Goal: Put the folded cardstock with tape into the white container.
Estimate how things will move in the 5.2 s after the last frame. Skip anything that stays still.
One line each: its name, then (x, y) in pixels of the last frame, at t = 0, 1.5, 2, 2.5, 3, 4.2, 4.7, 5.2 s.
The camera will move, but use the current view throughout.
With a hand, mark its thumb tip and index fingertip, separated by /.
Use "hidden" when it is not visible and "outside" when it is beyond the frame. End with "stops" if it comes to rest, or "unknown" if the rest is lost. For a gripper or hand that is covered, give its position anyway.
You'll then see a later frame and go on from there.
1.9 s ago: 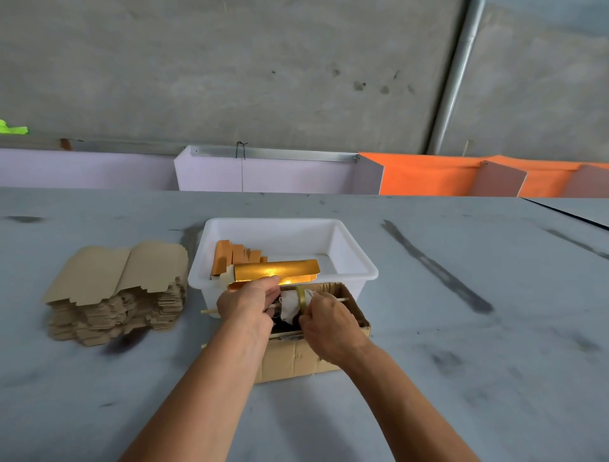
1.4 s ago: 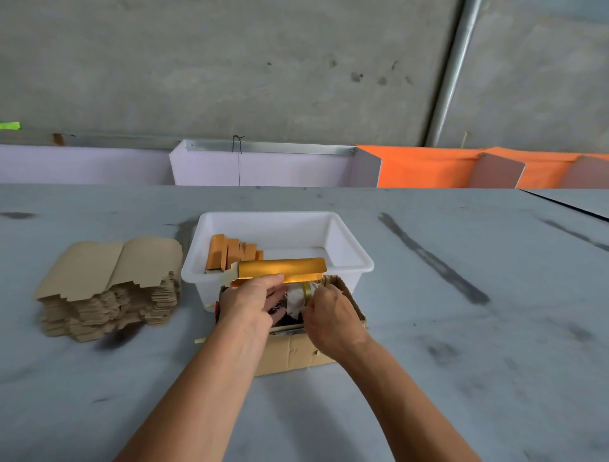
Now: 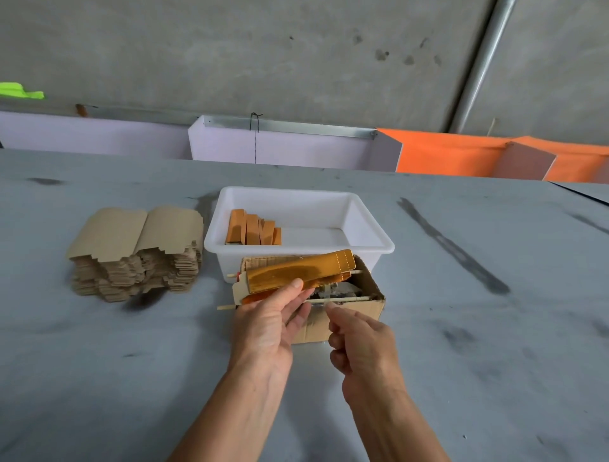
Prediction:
folded gold cardstock sleeve: (297, 272) (278, 268) (276, 269) (276, 268) (268, 277) (297, 349) stops
left hand: (302, 281)/(290, 272) (281, 274)/(269, 264) (281, 275)/(271, 267) (280, 276)/(271, 268) (275, 286)/(267, 279) (301, 360)/(296, 351) (296, 361)/(296, 357) (295, 363)/(293, 356)
right hand: (323, 305)/(325, 320) (321, 308)/(313, 327) (325, 307)/(316, 320) (330, 309)/(320, 319) (317, 335)/(317, 349) (301, 361)/(307, 385) stops

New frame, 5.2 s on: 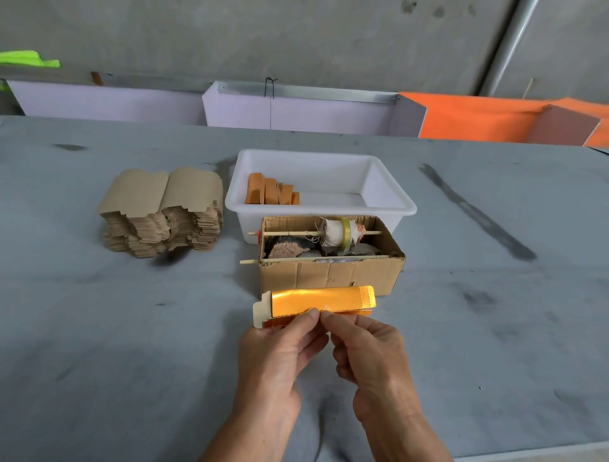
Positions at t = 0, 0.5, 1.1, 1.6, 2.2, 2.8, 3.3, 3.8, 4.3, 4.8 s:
folded gold cardstock sleeve: (317, 303) (316, 303) (313, 303) (308, 300) (306, 294) (309, 300) (314, 309) (334, 311) (328, 308) (319, 300)
left hand: (315, 314)/(314, 307) (316, 314)/(313, 305) (317, 306)/(308, 304) (310, 301)/(303, 302) (309, 291)/(294, 290) (310, 293)/(293, 291) (317, 307)/(306, 310) (328, 317)/(318, 314) (286, 301)/(291, 308) (327, 314)/(319, 317)
right hand: (319, 314)/(329, 334) (316, 316)/(327, 331) (313, 313)/(321, 337) (309, 323)/(305, 332) (302, 317)/(300, 322) (303, 320)/(306, 327) (313, 322)/(310, 343) (328, 319)/(330, 340) (353, 305)/(351, 325) (353, 300)/(349, 312)

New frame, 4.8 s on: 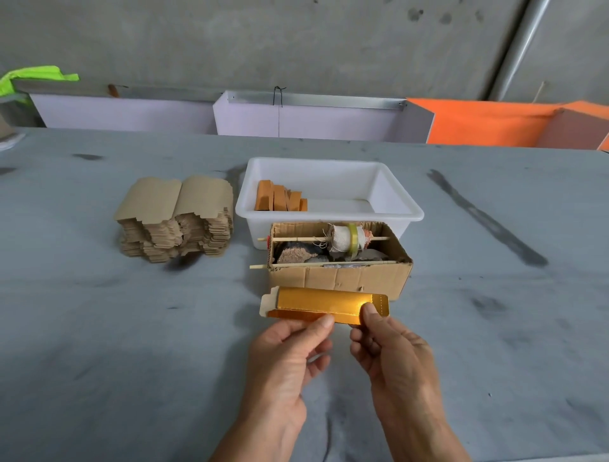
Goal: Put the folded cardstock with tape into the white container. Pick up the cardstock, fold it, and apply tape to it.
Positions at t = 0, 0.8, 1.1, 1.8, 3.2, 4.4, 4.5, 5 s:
folded gold cardstock sleeve: (326, 305) (325, 303) (313, 305) (300, 195) (281, 206) hidden hidden hidden
brown cardstock blank with gold face: hidden hidden hidden hidden hidden (203, 195) (203, 195) (229, 159)
left hand: (335, 318)/(326, 321) (288, 285)/(312, 304) (297, 295)/(295, 301) (256, 195)/(267, 200) (286, 230)/(296, 219) (188, 245)/(181, 227) (185, 246)/(181, 228) (190, 235)/(183, 222)
right hand: (361, 305)/(356, 317) (362, 305)/(362, 312) (352, 307)/(358, 290) (311, 204)/(310, 203) (278, 190)/(277, 189) (196, 212)/(194, 212) (201, 210)/(198, 210) (257, 136)/(246, 134)

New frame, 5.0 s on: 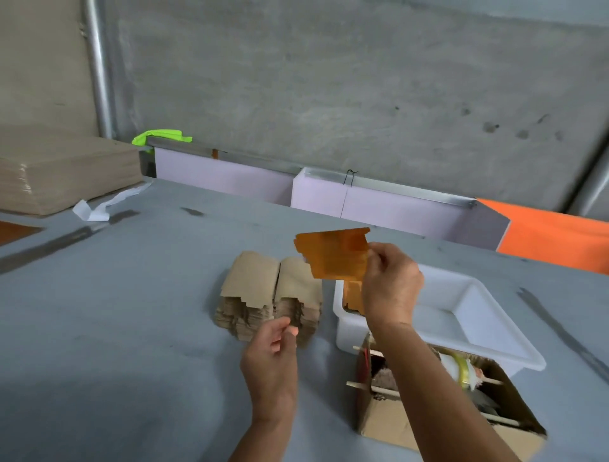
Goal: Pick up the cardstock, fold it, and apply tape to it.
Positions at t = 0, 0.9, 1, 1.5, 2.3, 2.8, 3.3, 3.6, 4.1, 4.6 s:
brown cardstock blank with gold face: (335, 254) (418, 453) outside outside stops
yellowish tape roll on white core: (459, 371) (459, 371) (459, 371) (459, 371) (459, 371) (459, 377) (451, 373) (452, 373) (449, 372) (442, 370)
left hand: (291, 328)/(292, 317) (398, 458)/(411, 461) outside outside (395, 348)/(396, 350) (399, 348)/(396, 343) (395, 349)/(394, 349) stops
right hand: (379, 248)/(367, 242) outside outside outside (516, 392)/(506, 395) (491, 395)/(486, 394) (503, 375)/(492, 364) (473, 376)/(462, 357) (466, 375)/(455, 357) (458, 373)/(453, 351)

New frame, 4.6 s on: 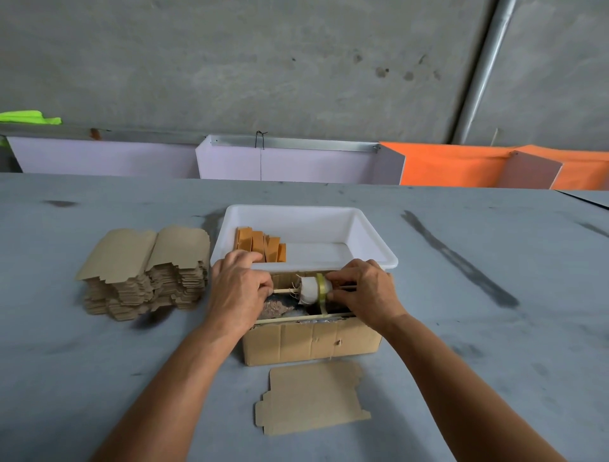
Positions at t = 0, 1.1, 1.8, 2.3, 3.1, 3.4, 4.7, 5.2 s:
brown cardstock blank with gold face: (312, 397) (312, 393) (307, 388) (317, 417) (316, 405) (312, 407) stops
left hand: (271, 285)/(273, 285) outside/(288, 435) (289, 459)/(278, 425) (311, 396)/(297, 370) (289, 377)/(296, 371) (286, 381)/(290, 375) (305, 419)/(279, 428) (290, 425)/(263, 437)
right hand: (327, 288)/(323, 271) (347, 435)/(349, 427) (337, 404)/(343, 399) (329, 403)/(327, 374) (342, 390)/(344, 364) (347, 440)/(345, 437) (326, 424)/(352, 435) (334, 423)/(355, 420)

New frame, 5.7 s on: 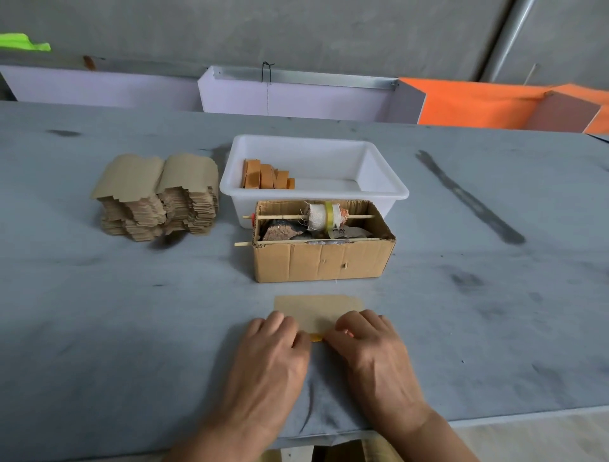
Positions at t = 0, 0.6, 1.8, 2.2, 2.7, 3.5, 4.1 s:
brown cardstock blank with gold face: (315, 318) (314, 319) (313, 333) (313, 337) (311, 337) (317, 339) (310, 339)
left hand: (298, 360)/(298, 370) (241, 363)/(258, 349) (298, 313)/(300, 296) (302, 305)/(305, 307) (303, 305)/(306, 307) (288, 314)/(306, 312) (272, 347)/(288, 345)
right hand: (344, 339)/(337, 350) (371, 352)/(350, 342) (337, 303)/(327, 288) (337, 301)/(326, 302) (338, 304)/(329, 306) (359, 332)/(339, 335) (344, 336)/(336, 335)

